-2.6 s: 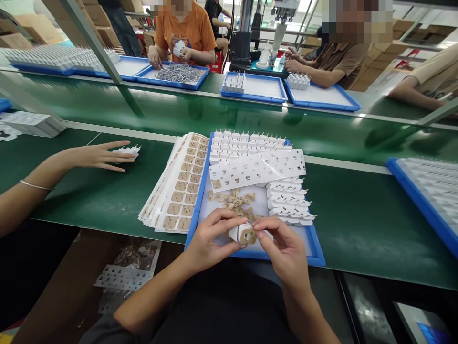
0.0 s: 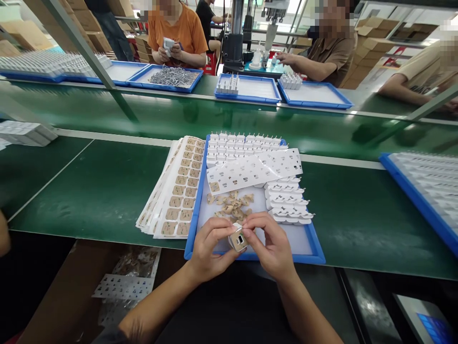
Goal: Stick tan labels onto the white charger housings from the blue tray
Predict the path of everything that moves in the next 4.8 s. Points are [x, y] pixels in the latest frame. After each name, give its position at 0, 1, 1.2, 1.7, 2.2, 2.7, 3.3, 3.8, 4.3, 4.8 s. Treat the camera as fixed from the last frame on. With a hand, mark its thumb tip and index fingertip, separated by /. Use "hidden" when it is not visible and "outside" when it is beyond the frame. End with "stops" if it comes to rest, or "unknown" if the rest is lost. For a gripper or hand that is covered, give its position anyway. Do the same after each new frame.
white charger housing: [237, 237] [111, 167] [108, 165] stops
white charger housing: hidden hidden hidden hidden hidden hidden hidden [269, 223] [251, 236] [247, 232]
tan label: [213, 186] [213, 186] [213, 186] [218, 187] [219, 183] [264, 189] [312, 239] [274, 260] [258, 259] [255, 250]
left hand: [241, 244]/[237, 232] [116, 169]/[103, 172] [125, 161]/[119, 160] [219, 179]/[215, 185] [225, 176]/[221, 186] [217, 173]/[213, 176] [276, 229]/[282, 208] [266, 224]/[262, 204] [250, 249]/[246, 229] [245, 242]/[240, 228]
right hand: [247, 231]/[244, 230] [240, 189]/[232, 182] [231, 171]/[225, 161] [240, 164]/[233, 161] [226, 186]/[219, 187] [270, 195]/[266, 195] [324, 241]/[327, 236] [286, 257]/[285, 259] [267, 249]/[266, 251] [265, 240]/[263, 241]

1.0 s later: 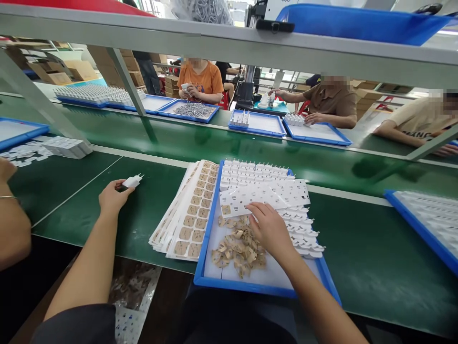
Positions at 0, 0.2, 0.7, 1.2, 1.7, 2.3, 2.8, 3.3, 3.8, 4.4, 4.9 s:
white charger housing: hidden hidden hidden hidden hidden hidden [281, 250] [263, 264] [258, 258] [258, 263] [259, 264]
tan label: [226, 209] [226, 209] [230, 210] [234, 207] [276, 216] [324, 272] [288, 290] [272, 288] [268, 278] [272, 274] [266, 266]
left hand: [137, 184]/[126, 186] [149, 178]/[143, 177] [232, 202]/[226, 208] [239, 200]/[233, 209] [230, 197]/[225, 198] [285, 259]/[291, 237] [280, 251]/[273, 230] [263, 277]/[259, 255] [256, 270]/[252, 254] [262, 276]/[265, 244] [262, 276]/[266, 252]
right hand: [251, 214]/[243, 207] [242, 195]/[237, 185] [251, 190]/[245, 186] [240, 210]/[233, 210] [281, 222]/[278, 222] [336, 276]/[339, 271] [299, 288]/[299, 290] [280, 278]/[280, 280] [278, 268]/[276, 269] [279, 263]/[277, 264] [274, 257]/[272, 258]

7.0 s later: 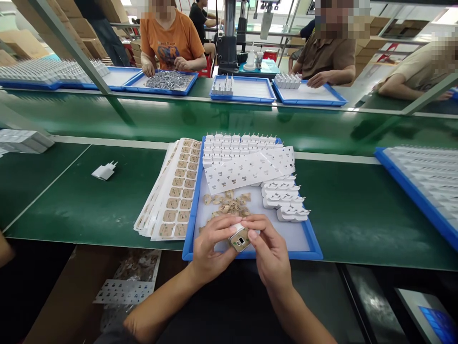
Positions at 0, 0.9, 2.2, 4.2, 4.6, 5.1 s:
white charger housing: [239, 237] [239, 236] [111, 169] stops
left hand: [242, 241]/[239, 232] [243, 244]/[238, 229] [125, 163]/[116, 162] unknown
right hand: [250, 232]/[243, 228] [248, 238]/[244, 241] [259, 166]/[257, 157] [245, 230]/[239, 227] [178, 236]/[170, 222] [174, 233]/[168, 229]

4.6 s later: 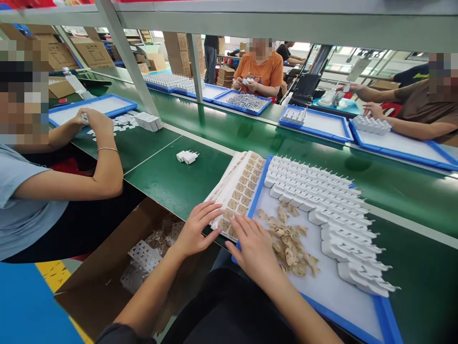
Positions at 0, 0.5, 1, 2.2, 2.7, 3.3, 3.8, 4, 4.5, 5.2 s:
sheet of tan labels: [242, 191] [240, 192] [249, 201] [268, 239] [267, 240] [257, 220] [256, 216] stops
white charger housing: hidden hidden hidden hidden hidden hidden hidden [347, 267] [309, 266] [312, 266]
tan label: hidden hidden hidden [328, 272] [326, 275] [351, 303] [353, 300] [343, 301] [323, 300] [318, 274]
left hand: [217, 227]/[223, 212] [217, 234]/[222, 215] [218, 204]/[218, 188] [323, 261]/[327, 253] [329, 265]/[326, 246] [308, 245]/[316, 239] [336, 259]/[341, 256] [353, 276]/[336, 247] [313, 285]/[308, 256] [315, 277]/[312, 258]
right hand: [233, 238]/[230, 222] [229, 233]/[225, 227] [246, 250]/[235, 253] [326, 279]/[328, 263] [328, 273]/[325, 267] [364, 310]/[367, 311] [368, 310]/[366, 307] [357, 306]/[359, 306] [333, 297]/[335, 299] [331, 271]/[330, 271]

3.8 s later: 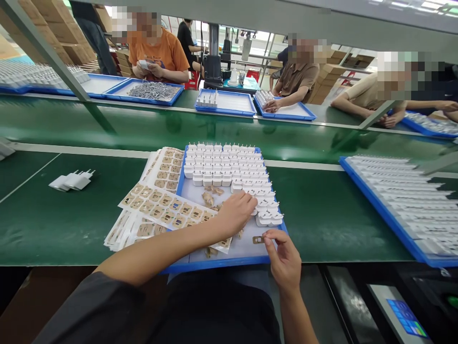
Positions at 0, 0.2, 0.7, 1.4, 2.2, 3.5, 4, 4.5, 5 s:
white charger housing: hidden [243, 219] [220, 234] [216, 235] [214, 236] [214, 230] [215, 232] [212, 235] [204, 231]
tan label: [258, 239] [246, 247] [221, 261] [221, 239] [219, 238] [218, 235] [217, 242] [214, 238] [207, 234]
left hand: [249, 213]/[252, 209] [245, 225]/[237, 207] [223, 249]/[220, 226] [222, 242]/[213, 229] [221, 241]/[213, 229] [215, 236]/[208, 235] [217, 237]/[210, 243] [217, 239]/[207, 233] [210, 237]/[202, 229]
right hand: [267, 239]/[265, 239] [256, 243]/[254, 244] [230, 252]/[228, 254] [230, 231]/[230, 231] [227, 232]/[227, 231] [214, 238]/[217, 222] [221, 235]/[220, 231] [222, 233]/[217, 232] [216, 224]/[211, 224]

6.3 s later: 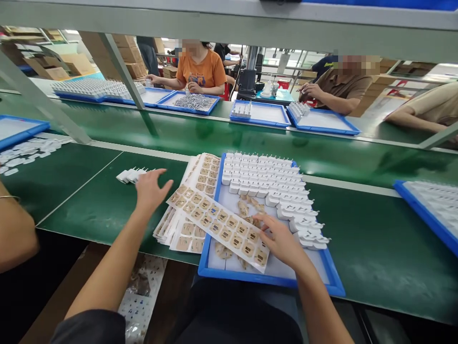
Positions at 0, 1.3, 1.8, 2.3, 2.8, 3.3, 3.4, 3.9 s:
white charger housing: hidden hidden hidden [273, 228] [262, 238] [262, 248] stops
tan label: hidden [277, 246] [275, 248] [272, 266] [266, 266] [268, 253] stops
left hand: [173, 181]/[168, 175] [253, 223]/[258, 212] [274, 205]/[280, 202] [272, 228]/[265, 207] [261, 254]/[260, 226] [262, 261]/[266, 234] [262, 262]/[268, 235] [263, 264]/[270, 237]
right hand: [263, 230]/[252, 220] [283, 246]/[282, 249] [284, 247]/[281, 246] [281, 258]/[278, 260] [274, 258]/[271, 259] [277, 242]/[274, 241] stops

